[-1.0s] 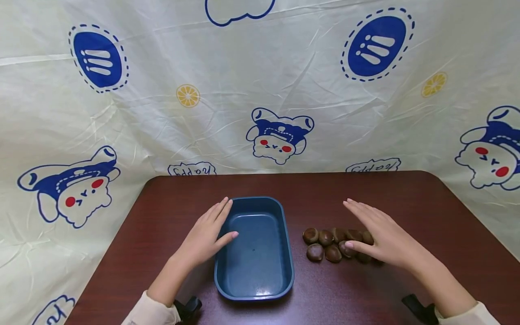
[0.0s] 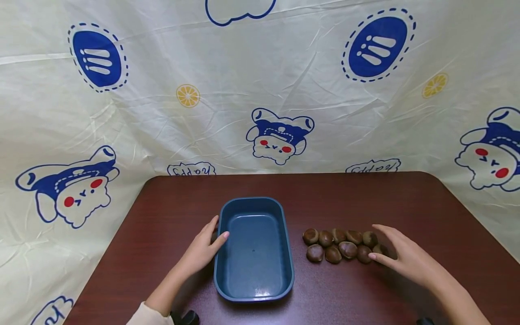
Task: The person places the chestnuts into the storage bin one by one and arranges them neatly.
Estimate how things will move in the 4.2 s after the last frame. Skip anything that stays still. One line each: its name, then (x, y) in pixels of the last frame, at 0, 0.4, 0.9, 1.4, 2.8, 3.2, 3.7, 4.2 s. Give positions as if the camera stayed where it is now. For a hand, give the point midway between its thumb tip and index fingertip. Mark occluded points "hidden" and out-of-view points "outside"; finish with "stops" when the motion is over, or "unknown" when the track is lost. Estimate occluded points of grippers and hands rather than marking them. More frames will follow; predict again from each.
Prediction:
brown chestnut: (379, 252) (379, 252) (380, 251) (380, 251) (360, 226) (336, 222) (301, 226) (268, 241)
right hand: (377, 238) (381, 244) (381, 249) (382, 249) (363, 226) (341, 222) (306, 226) (274, 242)

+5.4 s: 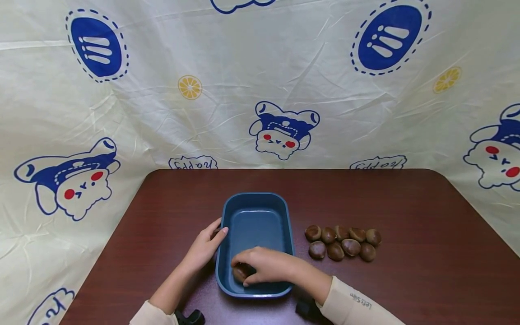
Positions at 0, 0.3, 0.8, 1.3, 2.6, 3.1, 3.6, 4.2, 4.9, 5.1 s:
right hand: (246, 272) (245, 275) (245, 274) (243, 264) (275, 231) (299, 223) (331, 219) (364, 226) (372, 241) (371, 244)

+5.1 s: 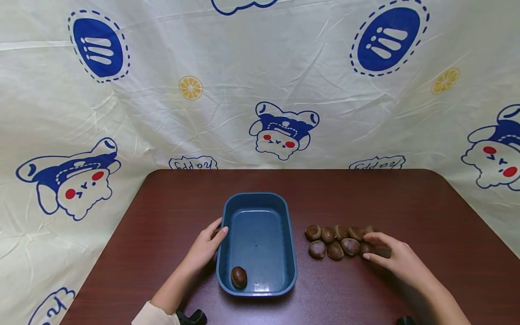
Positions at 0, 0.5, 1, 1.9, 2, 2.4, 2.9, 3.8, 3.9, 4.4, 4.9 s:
brown chestnut: (366, 251) (367, 252) (367, 252) (366, 237) (365, 235) (354, 229) (331, 221) (287, 219) (282, 221) (259, 233) (243, 243)
right hand: (370, 244) (368, 249) (369, 248) (370, 236) (370, 235) (359, 227) (338, 220) (293, 220) (288, 222) (264, 234) (249, 243)

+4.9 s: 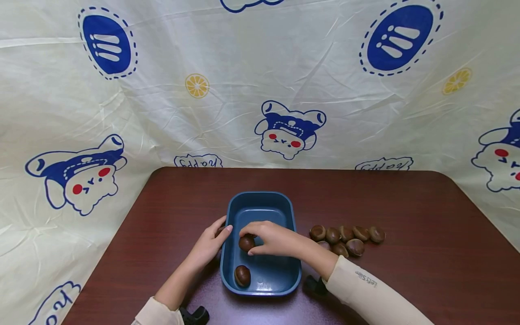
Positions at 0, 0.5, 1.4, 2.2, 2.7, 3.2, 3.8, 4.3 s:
brown chestnut: (247, 243) (242, 253) stops
right hand: (253, 243) (248, 253) (249, 245) (285, 229) (319, 230) (353, 236) (359, 246) (360, 244)

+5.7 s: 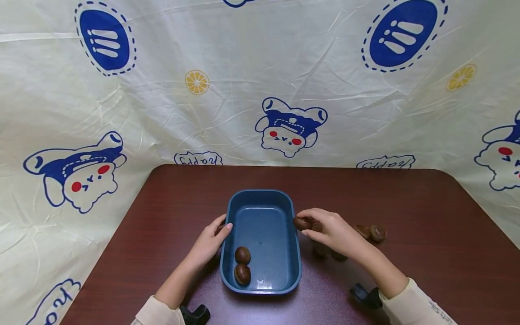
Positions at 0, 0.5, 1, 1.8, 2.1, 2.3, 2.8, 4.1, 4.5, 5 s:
brown chestnut: (302, 224) (278, 226) (258, 228) (246, 239) stops
right hand: (307, 224) (284, 226) (264, 228) (251, 239) (251, 238) (252, 237) (256, 227) (331, 218) (347, 229) (345, 243)

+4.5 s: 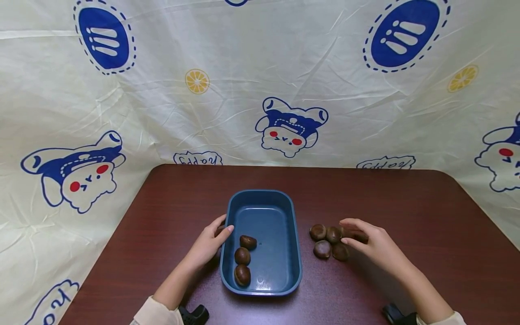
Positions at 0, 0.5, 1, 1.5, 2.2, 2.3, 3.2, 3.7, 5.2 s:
brown chestnut: (340, 252) (340, 252) (340, 252) (343, 248) (335, 233) (333, 232) (294, 220) (274, 218) (248, 225)
right hand: (348, 230) (346, 244) (343, 251) (347, 245) (341, 231) (338, 230) (299, 219) (279, 218) (252, 224)

